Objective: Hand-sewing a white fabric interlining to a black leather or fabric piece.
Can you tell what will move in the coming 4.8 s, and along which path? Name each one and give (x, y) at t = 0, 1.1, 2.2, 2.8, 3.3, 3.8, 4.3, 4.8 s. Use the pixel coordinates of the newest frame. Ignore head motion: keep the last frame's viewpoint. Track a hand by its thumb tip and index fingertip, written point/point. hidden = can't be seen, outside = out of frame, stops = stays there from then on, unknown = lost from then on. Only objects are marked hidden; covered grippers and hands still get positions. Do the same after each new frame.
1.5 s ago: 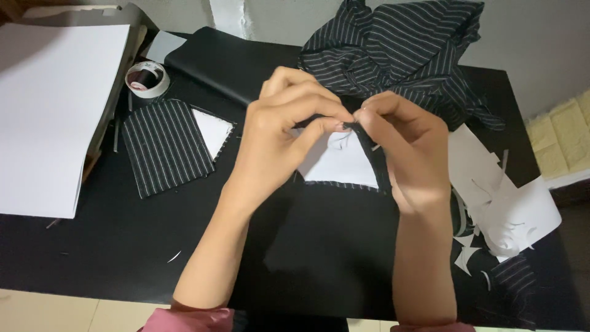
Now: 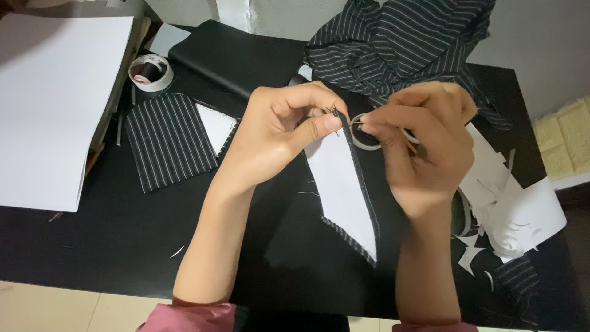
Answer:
pinstriped fabric piece with white interlining: (339, 184) (328, 206) (339, 163) (328, 127) (344, 148) (343, 152) (344, 158) (348, 159)
sewing needle with black thread: (355, 124) (356, 127) (351, 111) (352, 146) (356, 113) (358, 123) stops
left hand: (341, 120)/(347, 118) (349, 125)/(349, 129) (350, 111)/(351, 104) (323, 80)/(319, 72) (341, 95)/(341, 77) (337, 95)/(342, 101) (340, 106)/(345, 94) (343, 109)/(348, 98)
right hand: (370, 111)/(367, 117) (359, 120)/(365, 124) (364, 101)/(358, 121) (367, 131)/(360, 139) (366, 117)/(369, 122) (363, 119)/(367, 127) stops

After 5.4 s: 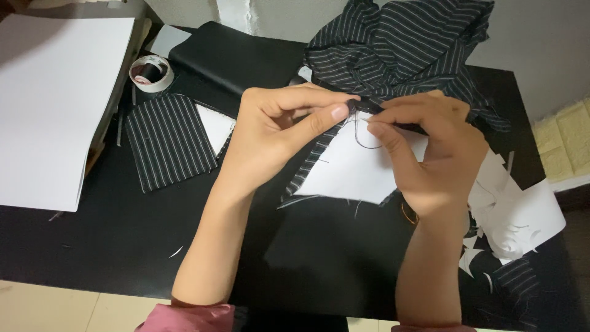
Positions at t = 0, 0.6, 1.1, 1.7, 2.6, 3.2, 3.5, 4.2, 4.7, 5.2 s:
pinstriped fabric piece with white interlining: (352, 162) (333, 134) (347, 165) (342, 157) (345, 149) (338, 151) (348, 140) (339, 135) (343, 150) (352, 150)
sewing needle with black thread: (366, 120) (362, 107) (368, 106) (357, 102) (358, 109) (354, 110) (358, 114) (351, 98) (357, 99) (361, 92)
left hand: (344, 114)/(352, 100) (356, 109)/(359, 88) (358, 116)/(364, 113) (354, 109)/(355, 108) (346, 105)/(342, 94) (348, 107)/(344, 95) (356, 112)/(353, 116) (342, 92)/(337, 94) (349, 99)/(346, 103) (360, 108)/(357, 109)
right hand: (372, 119)/(378, 124) (365, 108)/(378, 109) (376, 108)/(375, 110) (383, 136)/(363, 106) (367, 115)/(370, 113) (363, 119)/(362, 114) (371, 124)/(367, 121) (361, 112)/(361, 128) (370, 114)/(367, 139) (376, 105)/(371, 132)

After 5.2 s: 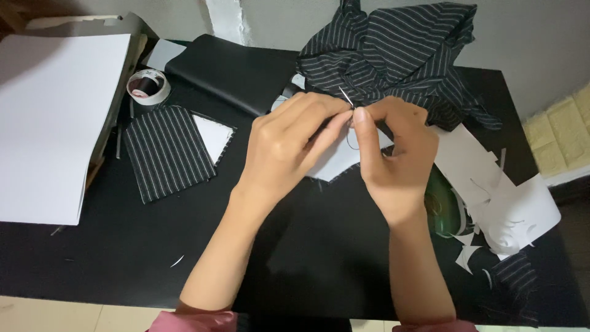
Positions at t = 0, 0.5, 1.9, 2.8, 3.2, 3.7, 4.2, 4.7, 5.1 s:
pinstriped fabric piece with white interlining: (341, 153) (334, 147) (332, 173) (324, 179) (335, 163) (332, 177) (335, 192) (326, 207) (319, 185)
sewing needle with black thread: (348, 98) (341, 97) (420, 92) (351, 118) (347, 121) (345, 124) (346, 132) (344, 141) (331, 126)
left hand: (346, 113)/(344, 115) (334, 103)/(333, 107) (333, 122)/(334, 131) (338, 123)/(341, 123) (335, 123)/(335, 124) (335, 125)/(335, 126) (339, 132)/(337, 133) (341, 145)/(341, 145) (328, 125)/(330, 126)
right hand: (362, 110)/(359, 135) (353, 114)/(346, 135) (434, 90)/(432, 98) (361, 106)/(360, 115) (360, 106)/(355, 119) (356, 106)/(350, 121) (351, 125)/(352, 126) (347, 141)/(348, 144) (355, 123)/(351, 108)

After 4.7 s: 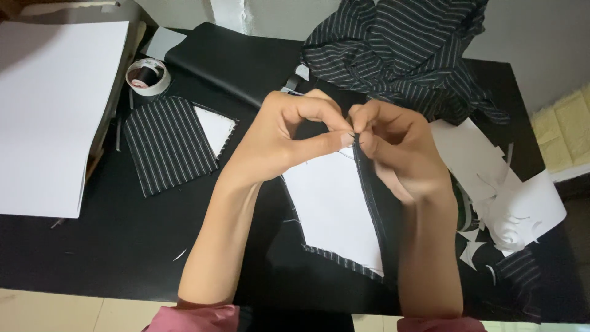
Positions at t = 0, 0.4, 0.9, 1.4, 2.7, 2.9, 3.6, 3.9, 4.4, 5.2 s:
pinstriped fabric piece with white interlining: (336, 203) (329, 180) (318, 118) (342, 148) (330, 132) (334, 131) (356, 149) (350, 169) (345, 161) (349, 167)
sewing needle with black thread: (356, 135) (342, 119) (381, 124) (368, 99) (361, 104) (362, 94) (367, 113) (434, 87) (398, 88) (364, 109)
left hand: (353, 139)/(353, 139) (339, 119)/(341, 120) (313, 79)/(315, 86) (339, 95)/(341, 86) (359, 96)/(356, 113) (365, 100)/(360, 110) (351, 109)/(353, 122) (348, 121)/(351, 125) (345, 109)/(346, 118) (348, 106)/(351, 117)
right hand: (359, 135)/(359, 138) (369, 117)/(364, 101) (392, 108)/(384, 116) (370, 109)/(375, 93) (374, 109)/(369, 112) (375, 102)/(393, 91) (379, 98)/(375, 104) (455, 80)/(447, 76) (412, 85)/(404, 84) (374, 99)/(372, 111)

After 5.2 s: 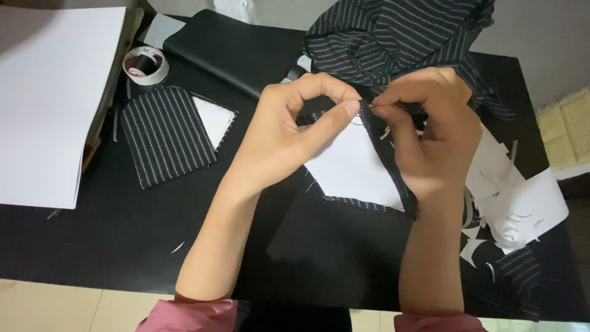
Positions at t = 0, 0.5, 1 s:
pinstriped fabric piece with white interlining: (354, 166) (354, 170) (360, 181)
left hand: (355, 102)/(358, 113) (359, 105)/(363, 114) (364, 110)/(366, 110)
right hand: (381, 94)/(380, 107) (375, 99)/(379, 113) (377, 107)/(376, 118)

